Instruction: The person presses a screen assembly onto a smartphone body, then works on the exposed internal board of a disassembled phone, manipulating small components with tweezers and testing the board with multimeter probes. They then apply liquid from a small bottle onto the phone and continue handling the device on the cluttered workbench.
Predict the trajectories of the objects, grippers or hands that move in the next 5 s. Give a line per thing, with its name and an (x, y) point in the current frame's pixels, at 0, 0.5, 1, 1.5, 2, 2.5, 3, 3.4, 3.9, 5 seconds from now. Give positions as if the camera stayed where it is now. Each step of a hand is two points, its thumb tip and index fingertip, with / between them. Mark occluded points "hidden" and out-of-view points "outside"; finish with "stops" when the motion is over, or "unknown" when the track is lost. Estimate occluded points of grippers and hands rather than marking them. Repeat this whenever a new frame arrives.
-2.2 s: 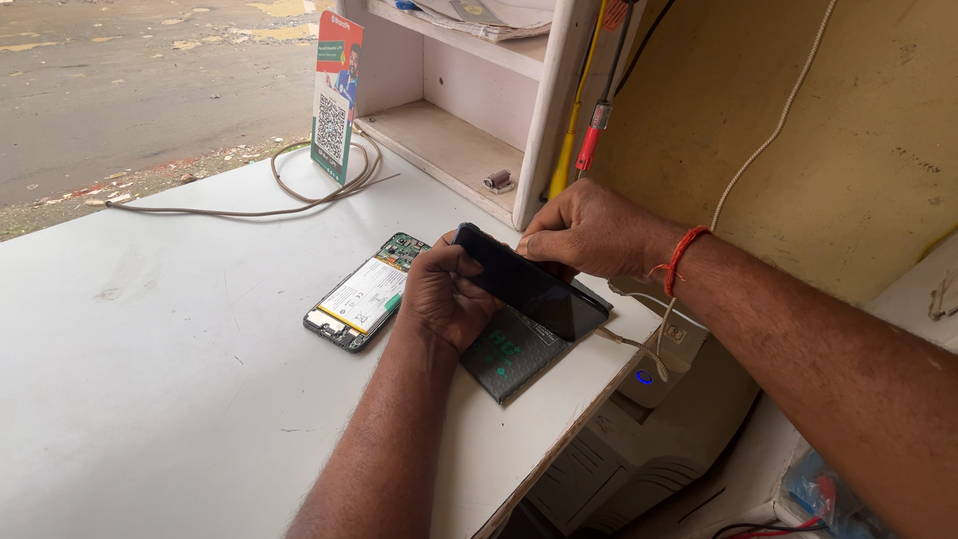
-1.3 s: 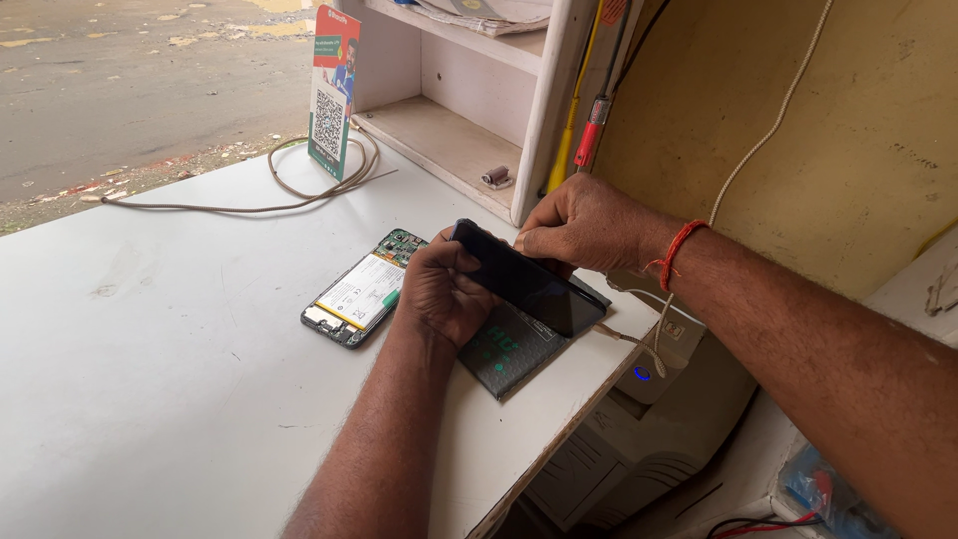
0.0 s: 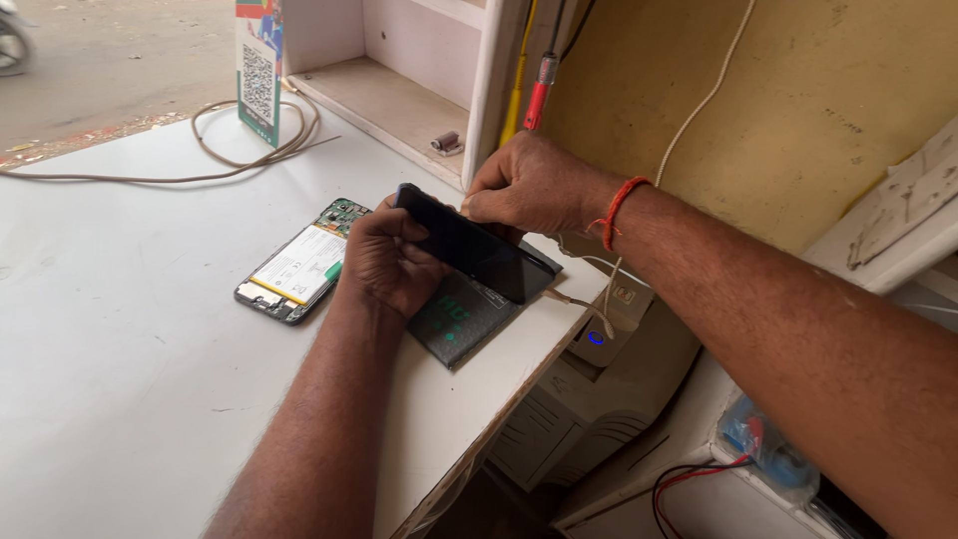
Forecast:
left hand: (416, 231)/(414, 200) (411, 228)/(410, 200) (404, 233)/(401, 208) (409, 227)/(409, 203) (425, 227)/(424, 195) stops

